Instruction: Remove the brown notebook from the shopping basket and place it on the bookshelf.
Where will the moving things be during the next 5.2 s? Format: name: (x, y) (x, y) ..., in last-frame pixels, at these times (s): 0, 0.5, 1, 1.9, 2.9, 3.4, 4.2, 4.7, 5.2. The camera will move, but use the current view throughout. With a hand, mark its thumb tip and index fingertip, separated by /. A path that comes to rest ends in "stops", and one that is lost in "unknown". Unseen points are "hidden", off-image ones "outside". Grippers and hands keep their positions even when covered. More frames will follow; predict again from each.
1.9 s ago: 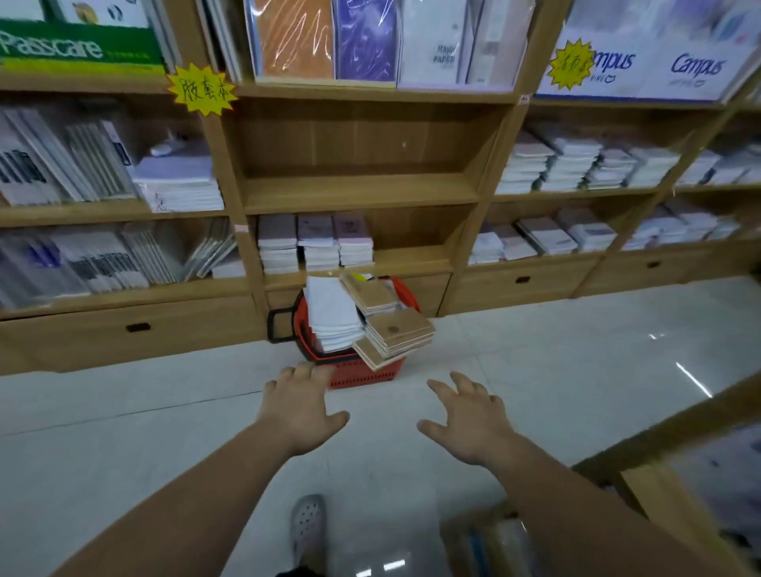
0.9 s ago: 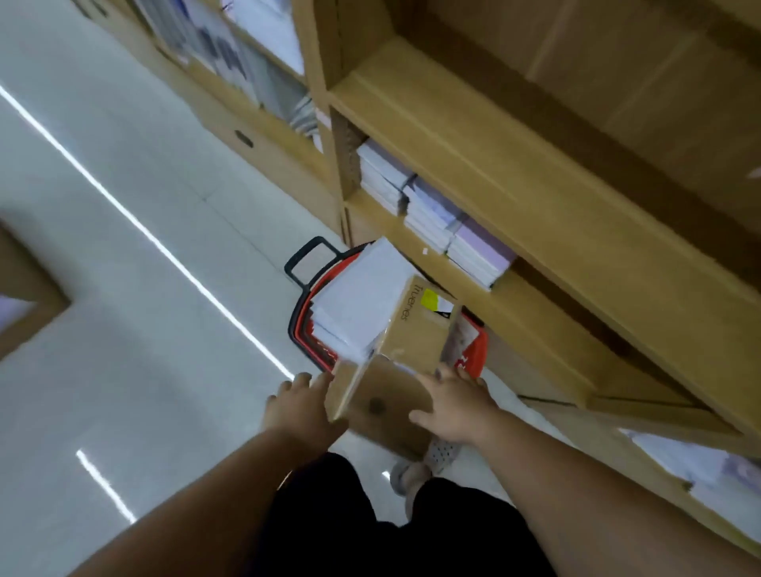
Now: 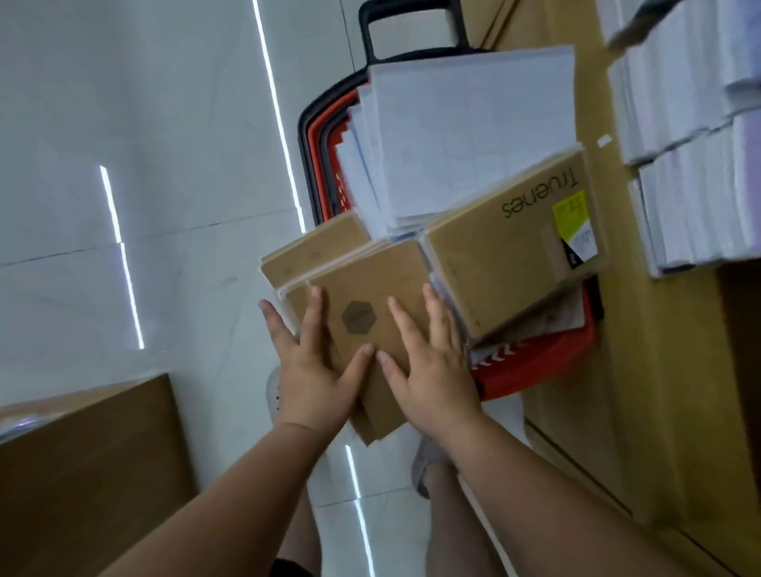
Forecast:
brown notebook stack with hexagon logo: (371, 333) (362, 335) (343, 329) (327, 331) outside (676, 458) (711, 344) (731, 365) (760, 338)
left hand: (375, 350)/(317, 286) (352, 340)/(275, 277) (298, 312)/(256, 264) (282, 306)/(245, 257) (704, 565)/outside (717, 411)/outside outside (629, 374)/(756, 351) (644, 331)/(716, 314)
right hand: (378, 350)/(395, 293) (364, 347)/(386, 291) (349, 350)/(383, 285) (356, 310)/(385, 257) outside (745, 503)/outside (751, 392)/outside (710, 397)/outside (663, 363)/outside

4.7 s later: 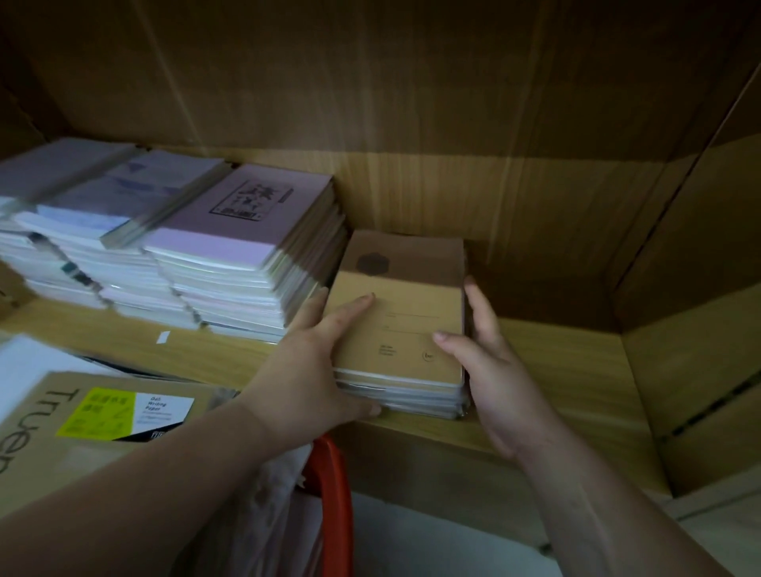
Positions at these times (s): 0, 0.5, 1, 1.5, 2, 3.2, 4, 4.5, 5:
brown notebook stack with hexagon logo: (401, 312) (385, 281) (383, 271) (375, 264) (376, 267) (353, 349) stops
brown Truenes notebook stack: (101, 440) (101, 440) (101, 440) (101, 440) (101, 440) (23, 571) (71, 482) (373, 286) (364, 272)
left hand: (382, 415)/(375, 289) (346, 375)/(341, 307) (347, 348)/(356, 275) (428, 349)/(398, 279) (422, 376)/(392, 271) outside outside (315, 277)/(314, 233) (345, 388)/(339, 290)
right hand: (430, 342)/(462, 278) (387, 371)/(435, 275) (379, 365)/(421, 270) (415, 309)/(421, 277) (432, 320)/(421, 295) outside/(172, 432) (197, 482)/(231, 358) (431, 291)/(447, 242) (403, 278)/(418, 251)

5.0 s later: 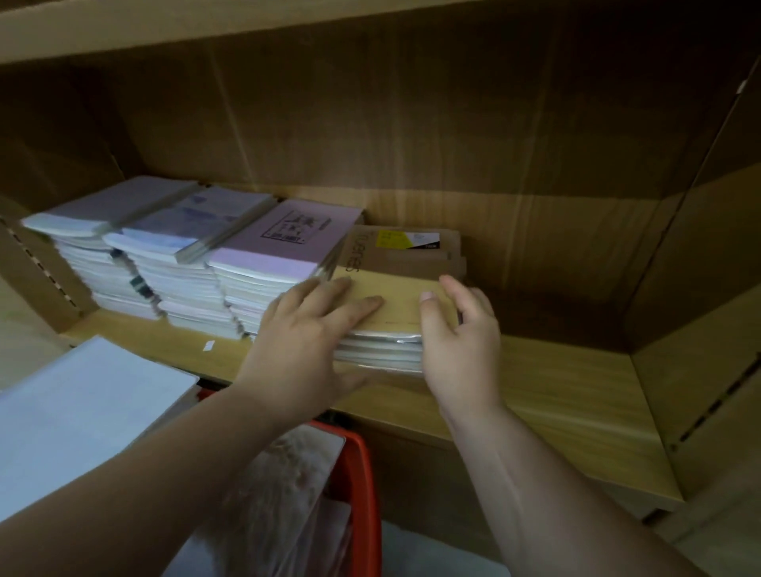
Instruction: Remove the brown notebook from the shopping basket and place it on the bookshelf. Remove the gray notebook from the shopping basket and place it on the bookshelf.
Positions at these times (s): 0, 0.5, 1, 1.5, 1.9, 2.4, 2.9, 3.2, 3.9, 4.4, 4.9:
brown Truenes notebook stack: (396, 285) (402, 264) (401, 261) (400, 262) (385, 265) stops
gray-brown fur-print Nusign notebook stack: (274, 500) (274, 500) (274, 500) (274, 500) (274, 500) (274, 500) outside outside outside outside outside
left hand: (377, 386)/(374, 301) (375, 347)/(382, 277) (404, 356)/(410, 273) (401, 365)/(401, 273) (368, 417)/(344, 338) (328, 408)/(330, 346) outside/(155, 479) outside/(133, 560) outside/(144, 505) outside/(130, 504) outside/(130, 490)
right hand: (429, 291)/(442, 270) (393, 358)/(445, 262) (407, 324)/(450, 255) (432, 308)/(461, 282) (426, 348)/(445, 325) (396, 374)/(429, 327) (232, 550)/(267, 476) (242, 558)/(307, 457) (244, 558)/(316, 465) (227, 562)/(273, 469) outside/(279, 462)

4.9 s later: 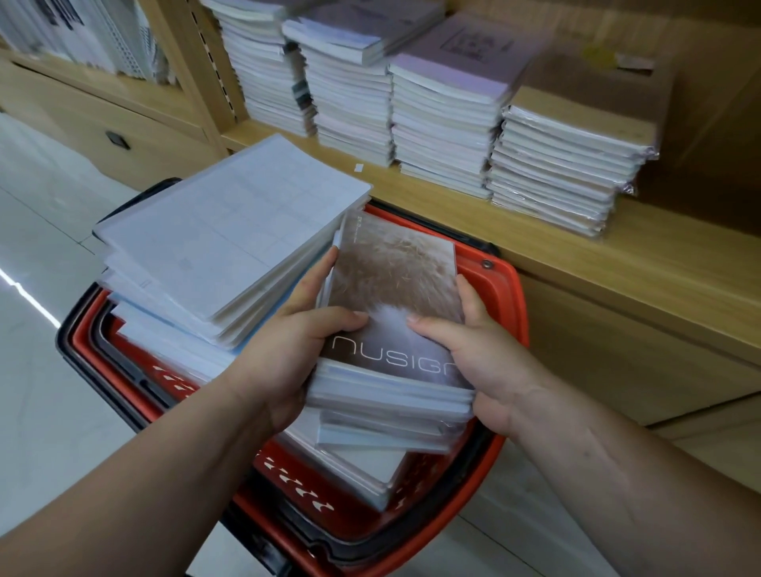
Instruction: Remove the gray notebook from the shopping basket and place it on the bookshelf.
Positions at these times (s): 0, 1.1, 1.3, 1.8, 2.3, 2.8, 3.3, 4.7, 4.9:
gray-brown fur-print Nusign notebook stack: (395, 309) (384, 264) (378, 272) (433, 222) (756, 176) (689, 236) (686, 228) (699, 171) (697, 172)
left hand: (363, 320)/(353, 246) (344, 306)/(332, 173) (343, 310)/(330, 187) unknown
right hand: (402, 319)/(448, 265) (426, 265)/(463, 208) (415, 276)/(452, 221) (513, 218)/(574, 124) outside outside outside (743, 215)/outside (740, 216)/outside

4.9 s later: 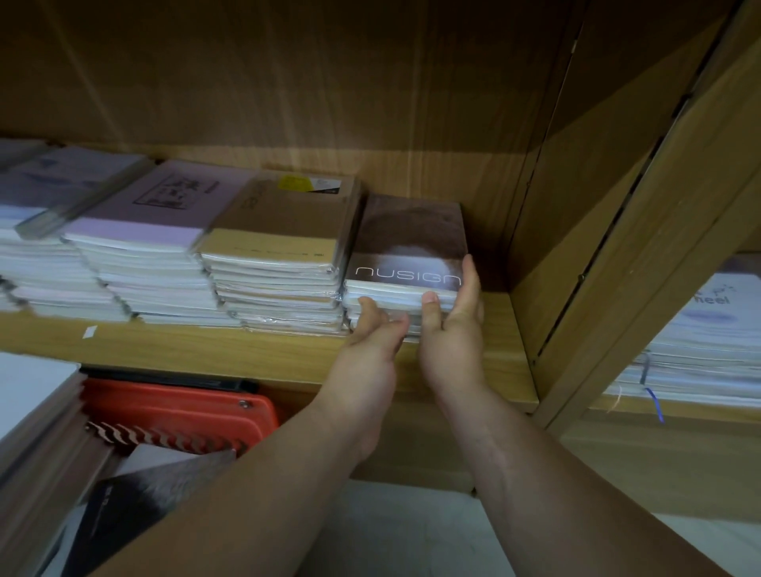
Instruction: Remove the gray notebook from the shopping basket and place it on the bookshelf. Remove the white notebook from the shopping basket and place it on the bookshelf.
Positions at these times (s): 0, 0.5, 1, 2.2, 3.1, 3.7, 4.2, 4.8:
gray-brown fur-print Nusign notebook stack: (409, 252) (378, 300) stops
dark gray Nusign notebook: (143, 506) (143, 506) outside (234, 288) (419, 242) (414, 229) (383, 223) (383, 223)
left hand: (411, 318)/(367, 298) (114, 505)/(132, 450) outside/(102, 512) (140, 289)/(120, 188) (382, 303)/(360, 273) (370, 300)/(352, 248) (335, 331)/(313, 253) outside
right hand: (429, 292)/(467, 255) (168, 454)/(186, 397) outside/(160, 506) (304, 289)/(342, 210) (410, 300)/(450, 227) (408, 269)/(461, 220) (353, 266)/(400, 196) outside

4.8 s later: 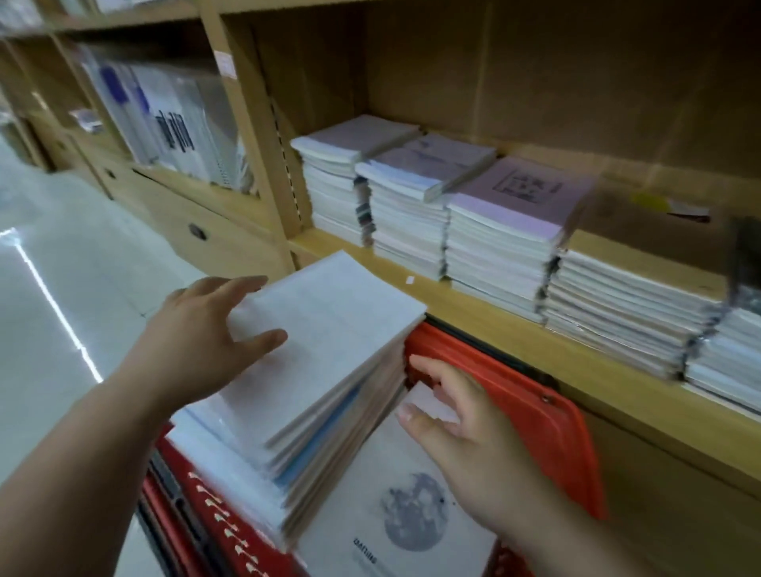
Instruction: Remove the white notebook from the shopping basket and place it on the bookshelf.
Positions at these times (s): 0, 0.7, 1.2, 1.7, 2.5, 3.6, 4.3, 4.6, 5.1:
white grid-cover notebook stack: (312, 343) (325, 350) (348, 389) (359, 400) hidden outside outside outside outside
left hand: (290, 333)/(266, 282) (283, 361)/(275, 290) (283, 371)/(284, 331) (237, 373)/(258, 312) unknown
right hand: (395, 399)/(402, 352) (338, 369)/(399, 318) (392, 386)/(432, 334) (420, 350)/(457, 264) unknown

